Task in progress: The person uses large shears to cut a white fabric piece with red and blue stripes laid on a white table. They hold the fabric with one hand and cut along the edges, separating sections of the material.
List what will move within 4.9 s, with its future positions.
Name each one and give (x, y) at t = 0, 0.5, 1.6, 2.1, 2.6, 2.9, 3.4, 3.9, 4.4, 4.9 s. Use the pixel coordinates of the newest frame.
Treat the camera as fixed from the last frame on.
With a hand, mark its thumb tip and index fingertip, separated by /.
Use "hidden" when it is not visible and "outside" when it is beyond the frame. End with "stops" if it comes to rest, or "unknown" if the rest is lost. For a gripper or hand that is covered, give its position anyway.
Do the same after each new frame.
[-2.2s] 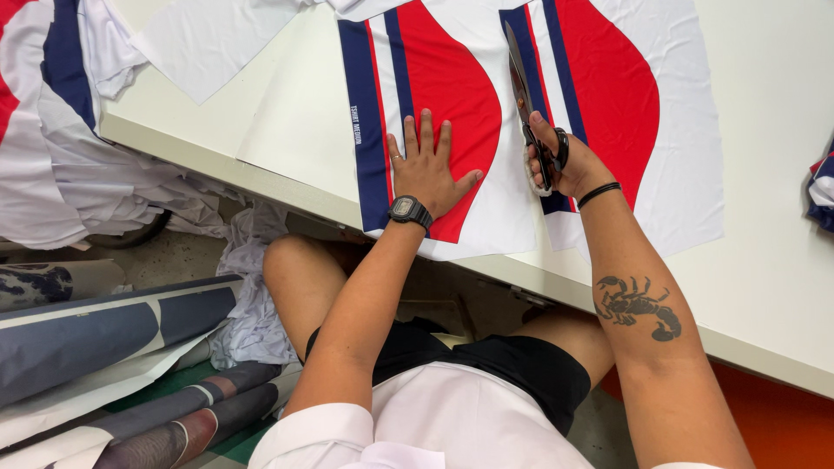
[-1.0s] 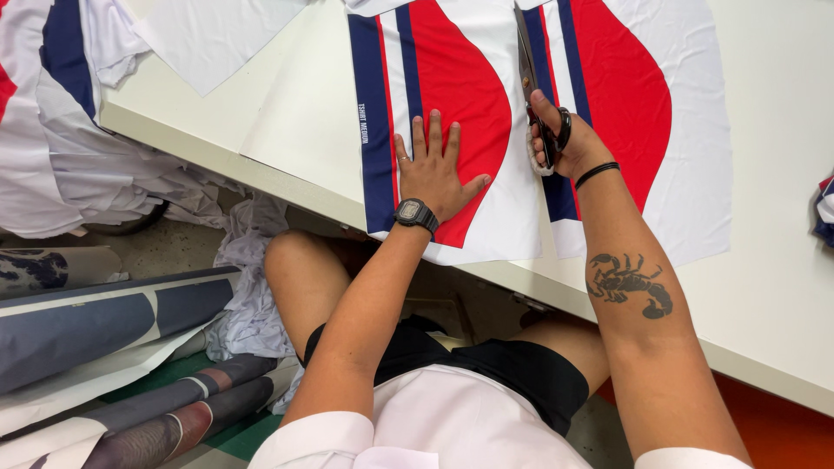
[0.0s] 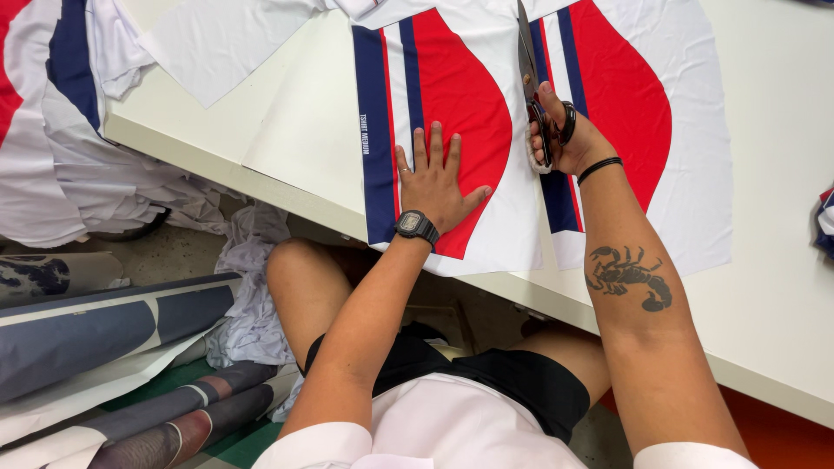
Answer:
large black shears: (534, 94) (531, 91) (523, 24) outside outside (583, 114) (650, 229) (567, 258) (708, 142) (791, 235)
white fabric with red and blue stripes: (443, 130) (443, 130) (443, 130) (443, 130) (443, 130) (452, 128) (490, 135) (425, 143) (401, 133) (394, 134)
white fabric with red and blue stripes: (628, 111) (628, 111) (628, 111) (628, 111) (628, 111) (628, 111) (643, 155) (686, 191) (685, 152) (728, 180)
left hand: (488, 190)/(455, 134) (488, 190)/(454, 134) (492, 188)/(458, 133) (492, 187)/(458, 132) (494, 185)/(458, 129) (492, 190)/(463, 136) (580, 201)/(559, 177) (366, 75)/(331, 42) (348, 140)/(323, 95) (494, 385)/(548, 320)
right hand: (545, 81)/(537, 128) (538, 76)/(533, 119) (527, 6)/(525, 62) outside/(523, 32) outside/(525, 22) (567, 166)/(597, 152) (603, 270)/(641, 267) (560, 305)/(601, 289) (673, 195)/(709, 189) (721, 275)/(773, 275)

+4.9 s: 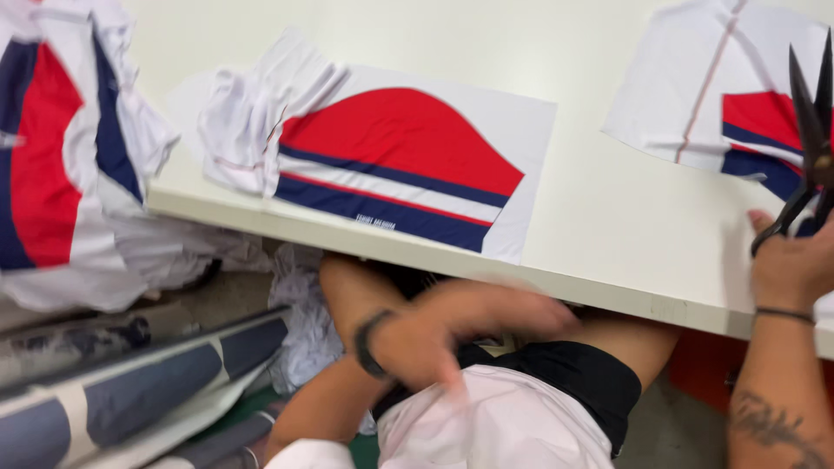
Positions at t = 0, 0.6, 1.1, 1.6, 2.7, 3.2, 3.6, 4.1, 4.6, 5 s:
large black shears: (816, 167) (569, 219) (547, 203) (547, 175) (487, 160) (554, 52) (560, 142) (552, 110) (540, 123) (522, 135)
white fabric with red and blue stripes: (394, 159) (394, 159) (394, 159) (394, 159) (385, 161) (425, 109) (444, 103) (466, 107) (462, 121) (453, 128)
left hand: (446, 365)/(507, 303) outside outside (388, 337)/(373, 339) (346, 175)/(330, 149) (326, 150)/(296, 111) (321, 157)/(300, 141) (348, 175)/(325, 142) (394, 229)/(385, 211) (405, 242)/(401, 234)
right hand: (749, 227)/(810, 215) (549, 269)/(593, 246) (534, 261)/(577, 244) (543, 238)/(581, 229) (501, 213)/(529, 172) (549, 99)/(583, 63) (576, 183)/(607, 154) (565, 164)/(602, 134) (549, 177)/(580, 145) (532, 188)/(567, 153)

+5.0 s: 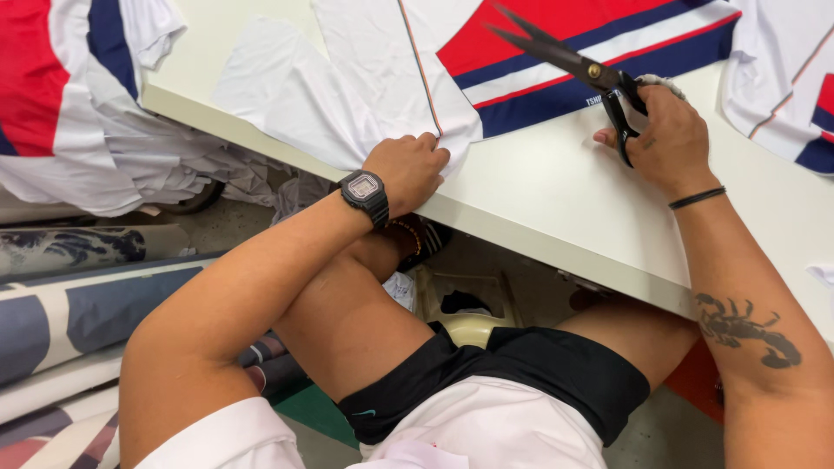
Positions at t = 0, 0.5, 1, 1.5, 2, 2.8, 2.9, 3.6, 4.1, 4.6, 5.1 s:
large black shears: (593, 72) (553, 282) (518, 248) (507, 235) (507, 237) (509, 237) (509, 239) (508, 231) (504, 214) (520, 208) (537, 207)
white fabric with red and blue stripes: (521, 46) (507, 92) (500, 106) (481, 111) (474, 114) (475, 113) (475, 113) (469, 114) (456, 116) (437, 123) (424, 126)
left hand: (439, 177)/(436, 168) (459, 173)/(471, 97) (461, 169)/(463, 86) (464, 171)/(463, 82) (464, 171)/(462, 85) (465, 175)/(462, 84) (464, 174)/(462, 82) (484, 174)/(467, 158) (474, 163)/(456, 161) (473, 160)/(457, 157) (470, 160)/(458, 149)
right hand: (591, 137)/(641, 100) (563, 335)/(544, 343) (518, 298)/(508, 312) (500, 278)/(498, 299) (501, 280)/(505, 307) (504, 281)/(511, 307) (505, 282)/(509, 307) (515, 267)/(514, 292) (511, 252)/(513, 280) (531, 247)/(549, 278) (545, 245)/(579, 271)

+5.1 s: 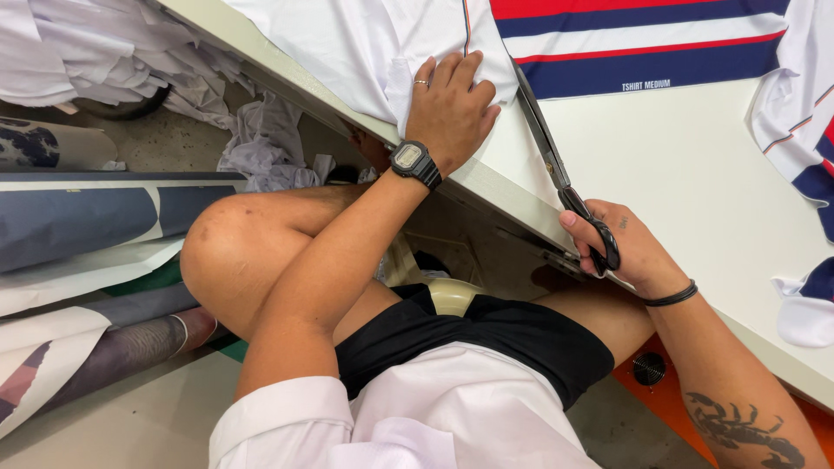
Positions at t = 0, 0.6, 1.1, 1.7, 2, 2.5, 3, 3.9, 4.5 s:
large black shears: (556, 172) (555, 167) (549, 155) (549, 149) (555, 148) (555, 152) (555, 153) (538, 111) (541, 116)
white fabric with red and blue stripes: (541, 39) (544, 35) (543, 35) (543, 33) (544, 34) (546, 34) (552, 29) (561, 20) (564, 23)
right hand: (559, 211)/(581, 241) (577, 203)/(575, 234) (570, 194)/(565, 223) (568, 184)/(568, 214) (569, 185)/(580, 217) (567, 190)/(579, 220) (564, 190)/(582, 221) (555, 145)/(560, 181) (551, 150)/(570, 185)

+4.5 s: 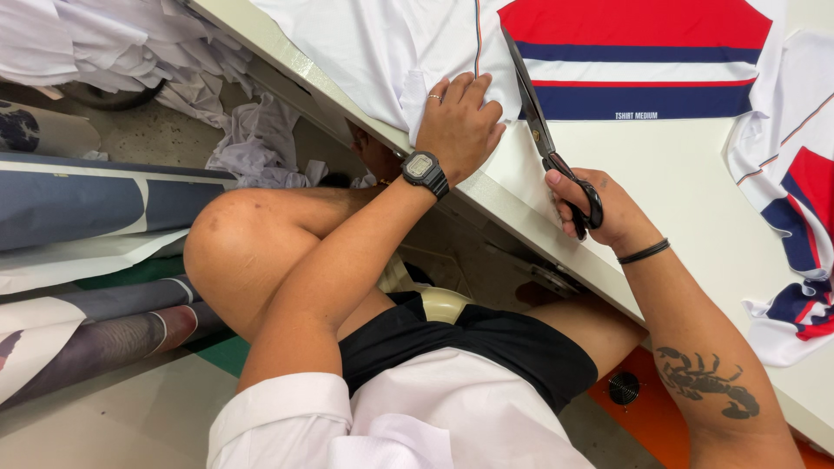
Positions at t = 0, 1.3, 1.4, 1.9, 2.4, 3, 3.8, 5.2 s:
large black shears: (541, 137) (536, 104) (536, 104) (538, 104) (539, 105) (590, 140) outside (552, 264)
white fabric with red and blue stripes: (567, 55) (579, 45) (579, 44) (582, 46) (578, 47) (607, 25) (603, 48) (574, 65)
left hand: (501, 128)/(490, 113) (505, 125)/(495, 110) (505, 126)/(495, 111) (504, 127)/(494, 112) (504, 127)/(496, 111) outside (462, 61)/(482, 18) (502, 165)/(511, 146)
right hand: (549, 169)/(563, 203) (550, 132)/(551, 168) (550, 132)/(553, 167) (548, 134)/(559, 167) (549, 137)/(564, 167) (582, 202)/(613, 193) (679, 6)/outside (555, 316)/(540, 328)

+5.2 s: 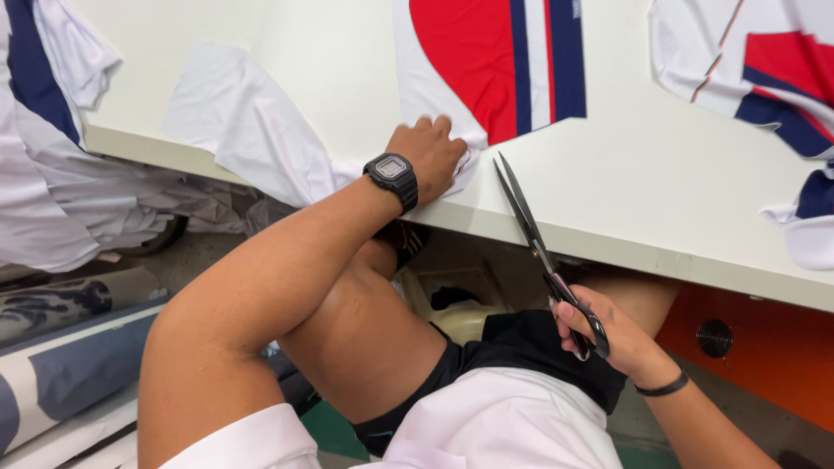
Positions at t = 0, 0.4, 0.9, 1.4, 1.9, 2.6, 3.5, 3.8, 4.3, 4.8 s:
large black shears: (541, 250) (532, 238) (531, 222) (528, 222) (526, 217) (530, 213) (524, 182) (527, 182) (535, 178) (518, 156)
white fabric with red and blue stripes: (469, 65) (474, 89) (478, 98) (475, 98) (474, 96) (477, 96) (481, 90) (482, 88) (481, 81) (473, 67)
left hand: (448, 181)/(451, 159) (458, 178)/(459, 176) (464, 183)/(464, 174) (467, 155)/(449, 115) (465, 158)/(417, 113) (470, 158)/(419, 112) unknown
right hand: (559, 302)/(556, 316) (543, 286)/(544, 300) (544, 265)/(553, 284) (543, 261)/(555, 281) (539, 258)/(561, 282) (546, 250)/(561, 275) (544, 216)/(564, 241) (545, 218)/(567, 240) (549, 215)/(573, 231) (544, 191)/(561, 216)

